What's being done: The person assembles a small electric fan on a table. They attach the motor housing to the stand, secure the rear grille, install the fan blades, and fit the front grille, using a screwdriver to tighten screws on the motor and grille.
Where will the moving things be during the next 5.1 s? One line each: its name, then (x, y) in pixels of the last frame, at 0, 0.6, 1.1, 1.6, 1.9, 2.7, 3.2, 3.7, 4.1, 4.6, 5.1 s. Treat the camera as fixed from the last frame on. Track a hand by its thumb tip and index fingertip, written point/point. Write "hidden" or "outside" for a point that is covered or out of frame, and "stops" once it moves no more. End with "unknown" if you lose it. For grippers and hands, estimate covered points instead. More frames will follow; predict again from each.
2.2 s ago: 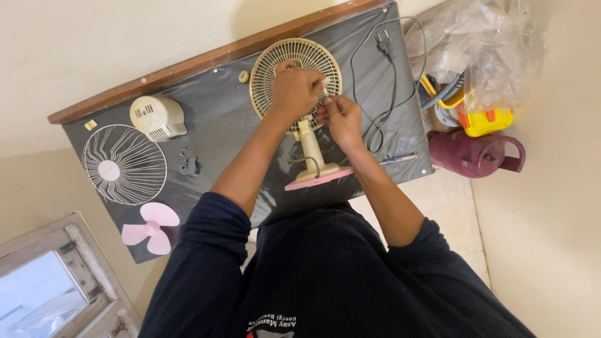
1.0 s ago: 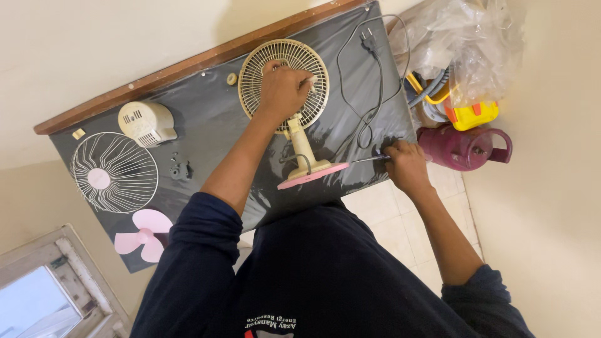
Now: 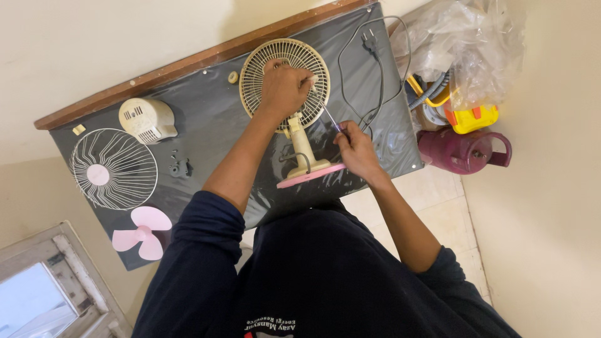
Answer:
blue-handled screwdriver: (336, 126) (332, 124) (331, 122) (330, 119) (328, 120) (327, 117) (327, 119) (325, 119) (328, 120) (323, 115) (323, 117)
right hand: (341, 134)/(339, 130) (336, 133)/(331, 130) (335, 126)/(328, 131) (328, 125)/(327, 126) (331, 124)/(327, 128) (329, 121)/(326, 126) (326, 126)/(327, 127) stops

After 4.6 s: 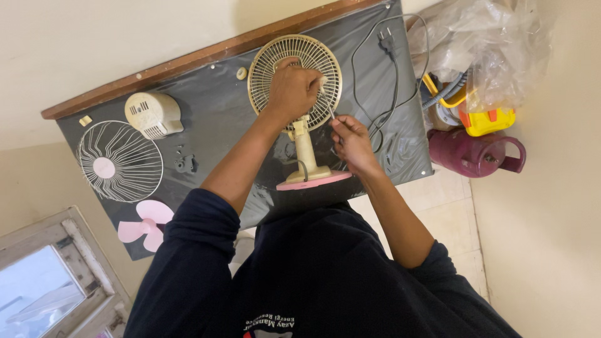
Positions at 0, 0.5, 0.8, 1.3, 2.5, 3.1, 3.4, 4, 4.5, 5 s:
blue-handled screwdriver: (334, 119) (334, 121) (333, 119) (334, 125) (357, 117) (389, 140) (386, 140) (377, 162) (393, 162) (393, 162)
left hand: (318, 80)/(322, 83) (319, 83)/(322, 82) (318, 82)/(322, 82) (319, 82)/(323, 81) (320, 83)/(323, 81) (317, 83)/(321, 79) (317, 84)/(320, 80) (317, 83)/(319, 81) (317, 87)/(319, 82) (314, 95)/(319, 84)
right hand: (336, 123)/(333, 126) (334, 126)/(334, 126) (332, 120)/(329, 124) (333, 124)/(331, 129) (357, 126)/(356, 128) (387, 145)/(393, 139) (386, 145)/(391, 140) (375, 166)/(372, 158) (359, 138)/(361, 129) (321, 93)/(320, 80)

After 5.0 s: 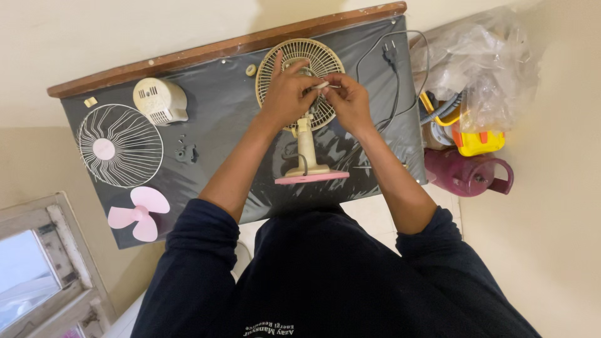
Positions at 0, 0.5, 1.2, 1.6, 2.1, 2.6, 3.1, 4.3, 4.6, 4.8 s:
left hand: (319, 91)/(324, 81) (307, 91)/(307, 61) (305, 99)/(297, 66) (302, 108)/(297, 68) (308, 106)/(302, 70) (309, 98)/(302, 69) (313, 108)/(302, 69) (303, 104)/(305, 69) stops
right hand: (325, 90)/(325, 79) (321, 97)/(326, 78) (324, 89)/(324, 78) (320, 90)/(322, 77) (318, 93)/(318, 80) (317, 94)/(321, 79) (315, 93)/(315, 79) (320, 106)/(319, 80) stops

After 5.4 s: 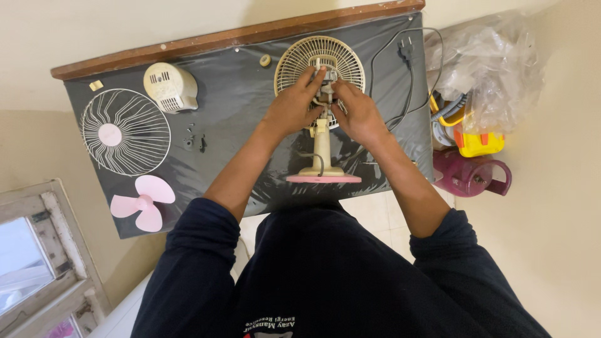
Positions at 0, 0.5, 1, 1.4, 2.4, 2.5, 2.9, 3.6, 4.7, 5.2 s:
cream desk fan body with pink base: (320, 111) (320, 113) (324, 112) (325, 114) (326, 115) (326, 114) (330, 111) (324, 85) (323, 121) (322, 121)
left hand: (323, 110)/(324, 66) (320, 104)/(317, 67) (314, 93)/(287, 74) (321, 96)/(299, 80) (324, 94)/(296, 83) (325, 94)/(294, 82) (327, 98)/(294, 82) (322, 119)/(248, 61) (318, 170)/(256, 125) (319, 174)/(251, 128)
right hand: (333, 108)/(332, 85) (335, 110)/(335, 81) (352, 88)/(362, 78) (346, 88)/(363, 80) (343, 89)/(362, 77) (342, 89)/(363, 78) (347, 93)/(368, 74) (346, 120)/(396, 52) (341, 178)/(396, 114) (342, 179)/(392, 115)

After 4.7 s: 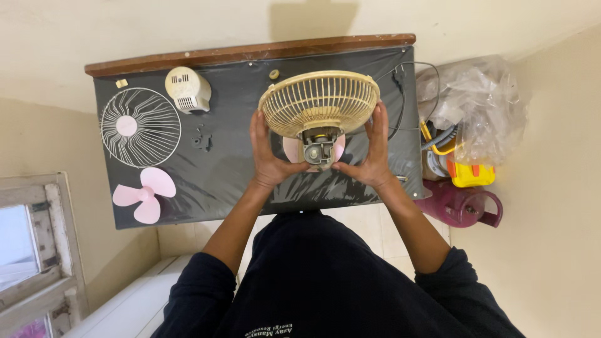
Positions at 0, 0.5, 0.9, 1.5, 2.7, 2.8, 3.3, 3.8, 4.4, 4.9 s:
gray gearbox cover: (202, 142) (202, 142) (202, 142) (202, 142) (202, 142) (202, 142) (195, 139) (201, 141) (200, 140) (223, 149)
left hand: (311, 163)/(258, 114) (312, 166)/(254, 115) (314, 178)/(257, 124) (314, 181)/(260, 137) (176, 182)/(162, 162) (174, 178)/(161, 159) (164, 151)/(163, 140) (169, 151)/(166, 138) (153, 155)/(146, 138) (167, 169)/(163, 149)
right hand: (332, 168)/(380, 108) (333, 169)/(377, 110) (338, 169)/(379, 112) (344, 169)/(377, 119) (205, 177)/(208, 158) (193, 172)/(193, 152) (175, 148)/(172, 134) (186, 145)/(184, 134) (185, 152)/(185, 133) (203, 162)/(204, 141)

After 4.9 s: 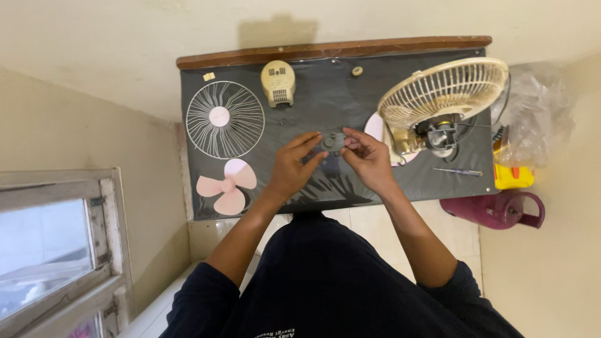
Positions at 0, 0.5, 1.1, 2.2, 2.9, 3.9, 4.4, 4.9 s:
gray gearbox cover: (333, 142) (395, 147) (438, 136) (436, 138) stops
left hand: (326, 155)/(322, 135) (407, 161)/(403, 140) (477, 152)/(472, 130) (477, 150)/(470, 129) (471, 149)/(462, 119) stops
right hand: (342, 151)/(343, 131) (418, 158)/(423, 136) (480, 148)/(482, 125) (474, 148)/(477, 127) (473, 154)/(476, 127) (477, 150)/(477, 125) (473, 149)/(472, 124) (471, 149)/(474, 127)

